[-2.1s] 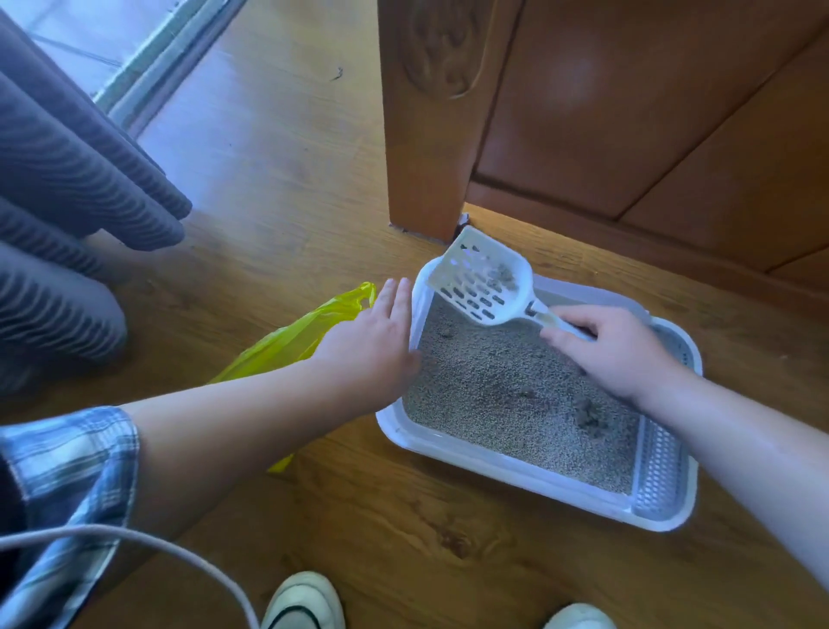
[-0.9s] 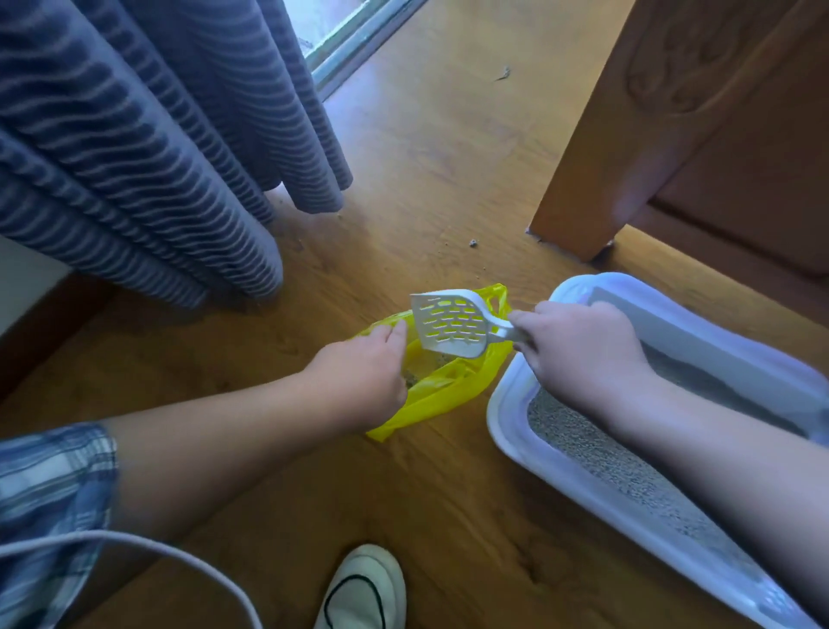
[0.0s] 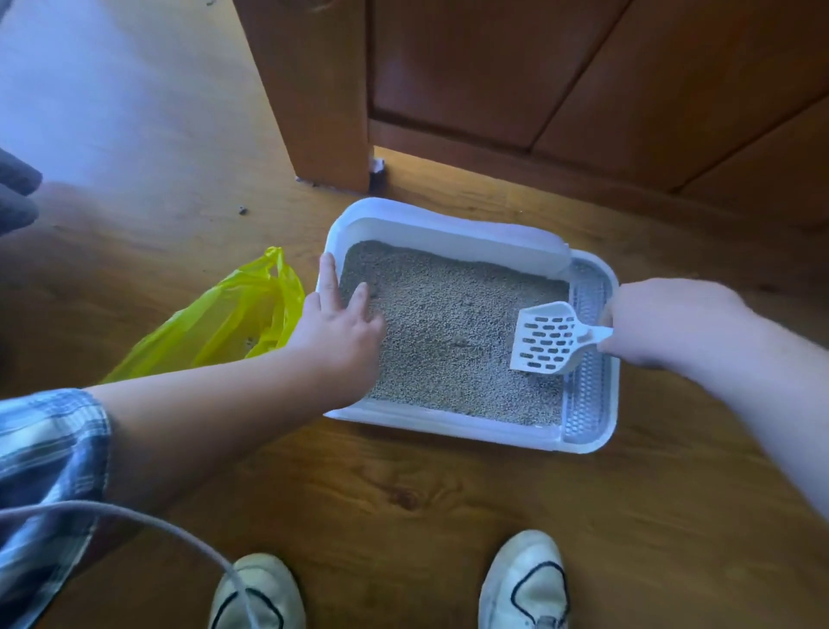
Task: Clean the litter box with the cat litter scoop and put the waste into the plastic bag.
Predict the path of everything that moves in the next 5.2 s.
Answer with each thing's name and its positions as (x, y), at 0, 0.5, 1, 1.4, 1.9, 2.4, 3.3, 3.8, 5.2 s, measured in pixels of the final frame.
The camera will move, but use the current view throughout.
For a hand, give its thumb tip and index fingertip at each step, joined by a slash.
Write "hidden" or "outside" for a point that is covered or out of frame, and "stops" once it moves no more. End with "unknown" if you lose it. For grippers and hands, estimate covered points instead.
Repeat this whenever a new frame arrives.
white slotted litter scoop: (557, 337) (424, 303) (396, 293) (430, 296) (398, 291) (404, 294) (408, 302) (411, 268) (497, 270)
left hand: (370, 349)/(370, 316) (335, 353)/(343, 345) (326, 376)/(340, 342) (330, 372)/(348, 293) (325, 373)/(346, 294) (326, 375)/(347, 295) (327, 376)/(347, 295) (303, 324)/(319, 259) (357, 323)/(372, 285)
right hand: (603, 333)/(615, 341) (460, 307)/(466, 318) (428, 307)/(422, 309) (477, 290)/(484, 301) (425, 301)/(429, 307) (441, 321)/(433, 301) (450, 327)/(440, 315) (462, 303)/(450, 287) (563, 284)/(545, 282)

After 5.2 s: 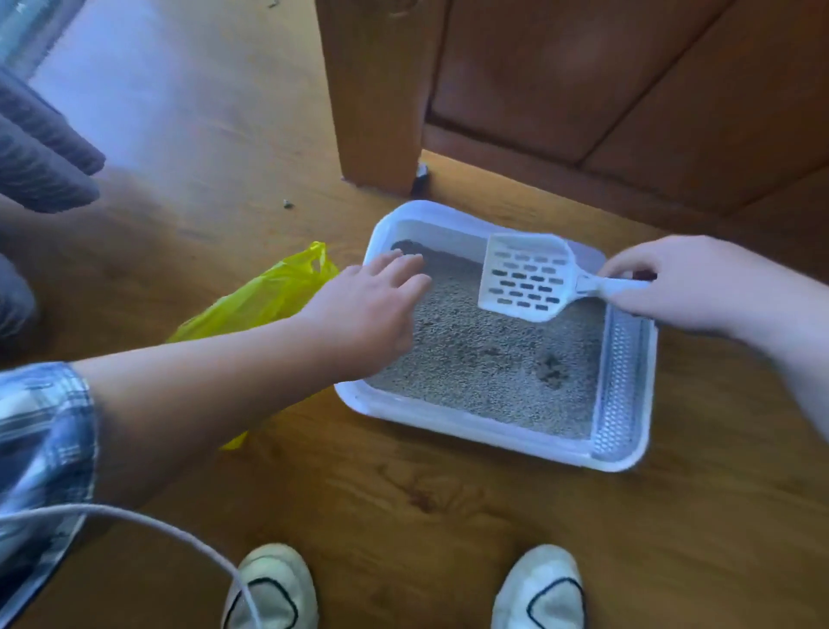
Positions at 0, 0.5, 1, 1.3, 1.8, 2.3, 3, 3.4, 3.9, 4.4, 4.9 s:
white slotted litter scoop: (544, 279) (596, 370) (583, 392) (585, 375) (544, 376) (524, 374) (492, 360) (478, 351) (484, 338) (484, 333) (486, 340)
left hand: (400, 320)/(416, 285) (393, 350)/(412, 315) (385, 343)/(409, 318) (393, 341)/(406, 328) (397, 343)/(394, 345) stops
right hand: (612, 297)/(592, 294) (633, 343)/(640, 352) (599, 356)/(602, 362) (628, 366)/(638, 379) (572, 384)/(573, 383) (551, 390)/(563, 393) (523, 381)/(521, 374) (522, 386)/(517, 381) (526, 377)/(519, 370) (527, 373)/(521, 363) (534, 375)/(528, 365)

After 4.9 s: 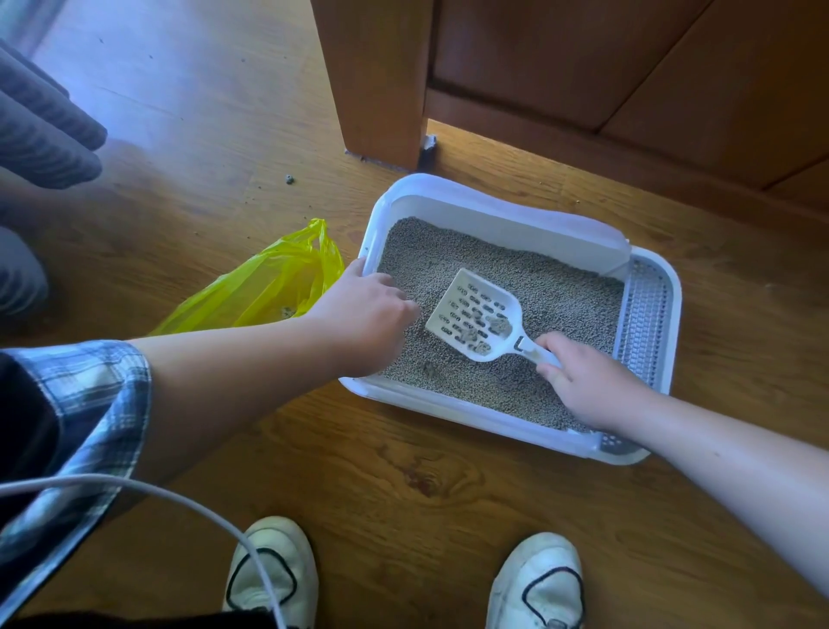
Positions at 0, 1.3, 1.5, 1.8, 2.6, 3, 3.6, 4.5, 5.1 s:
white slotted litter scoop: (490, 324) (243, 297) (242, 309) (287, 214) (520, 378) (466, 367) (444, 355) (464, 317) (470, 307)
left hand: (395, 324)/(390, 329) (139, 355)/(150, 300) (117, 370)/(122, 309) (181, 328)/(191, 273) (376, 319)/(392, 283) (369, 318)/(394, 285) stops
right hand: (539, 362)/(534, 351) (341, 306)/(326, 299) (340, 299)/(310, 291) (356, 252)/(352, 249) (549, 373)/(570, 381) (479, 372)/(494, 379) (475, 370)/(486, 382) (500, 352)/(512, 366) (508, 345)/(517, 362)

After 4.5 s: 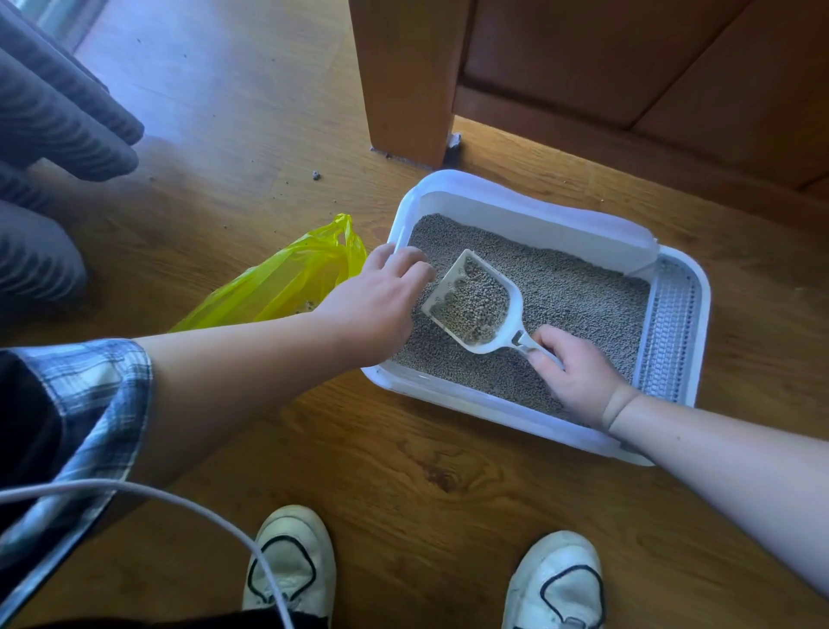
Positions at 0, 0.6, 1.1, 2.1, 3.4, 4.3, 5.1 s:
white slotted litter scoop: (488, 313) (494, 303) (498, 312) (496, 308) (276, 307) (503, 164) (597, 313)
left hand: (390, 309)/(423, 277) (390, 309)/(423, 276) (388, 309)/(419, 282) (390, 307)/(420, 281) (154, 365)/(158, 311) (376, 286)/(390, 243) (397, 304)/(410, 288)
right hand: (523, 349)/(536, 363) (533, 342)/(541, 359) (539, 342)/(554, 364) (538, 342)/(549, 358) (359, 293)/(338, 283) (554, 232)/(559, 244) (651, 309)/(660, 316)

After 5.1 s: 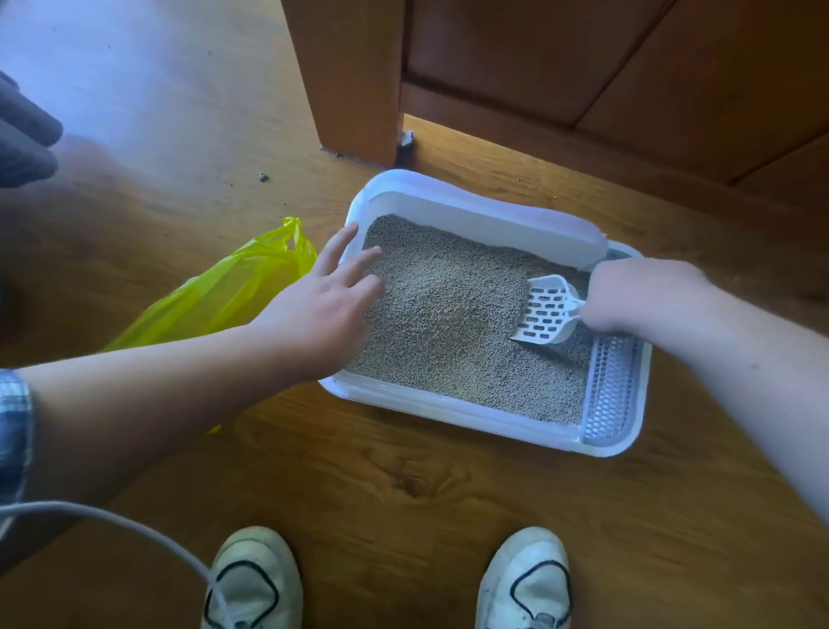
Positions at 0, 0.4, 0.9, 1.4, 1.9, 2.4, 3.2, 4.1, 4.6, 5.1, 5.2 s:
white slotted litter scoop: (552, 310) (491, 319) (449, 317) (448, 327) (445, 327) (444, 321) (459, 315) (439, 262) (412, 253) (412, 261) (414, 262)
left hand: (349, 310)/(364, 293) (346, 315)/(371, 297) (343, 313)/(377, 291) (344, 315)/(378, 300) (340, 311)/(380, 285) (339, 311)/(381, 285) (343, 309)/(383, 282) (342, 314)/(371, 314) stops
right hand: (602, 304)/(610, 310) (511, 324)/(530, 343) (464, 326)/(476, 349) (488, 350)/(498, 370) (488, 348)/(498, 364) (489, 345)/(500, 364) (501, 338)/(511, 353) (465, 273)/(491, 298) (441, 262)/(465, 284) (447, 276)/(457, 288) (451, 285)/(458, 299)

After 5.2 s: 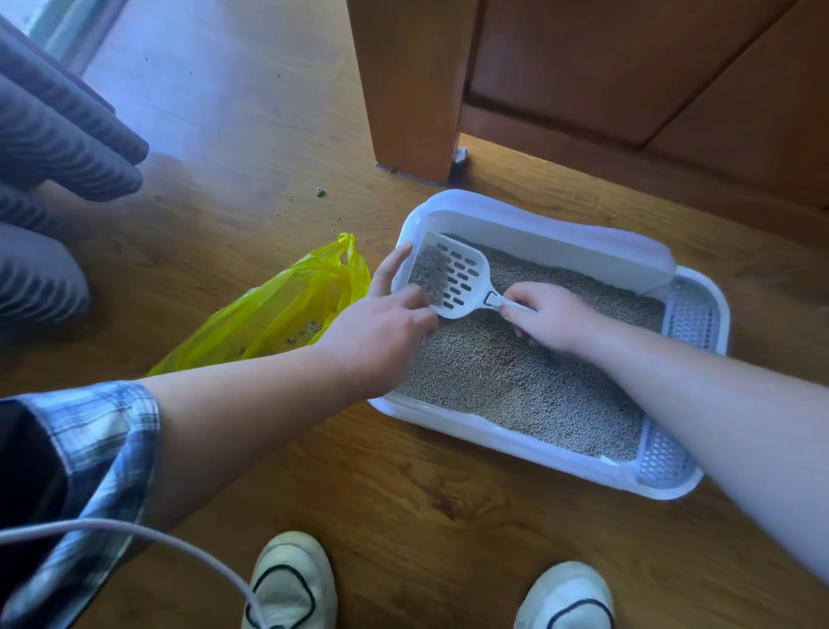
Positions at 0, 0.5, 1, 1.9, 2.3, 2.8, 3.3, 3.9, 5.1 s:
white slotted litter scoop: (464, 281) (502, 290) (526, 325) (454, 283) (447, 285) (455, 297) (503, 291) (398, 264) (382, 211)
left hand: (393, 330)/(423, 329) (392, 334)/(423, 335) (395, 337)/(417, 341) (395, 358)/(401, 288) (395, 357)/(402, 291) (394, 356)/(401, 289) (399, 327)/(401, 280) (293, 301)/(308, 248) (270, 307)/(299, 267)
right hand: (501, 307)/(507, 321) (541, 331)/(547, 348) (567, 337)/(585, 362) (500, 281)/(516, 306) (494, 276)/(510, 298) (492, 325)/(494, 340) (548, 328)/(552, 350) (464, 294)/(468, 298) (445, 272)/(439, 280)

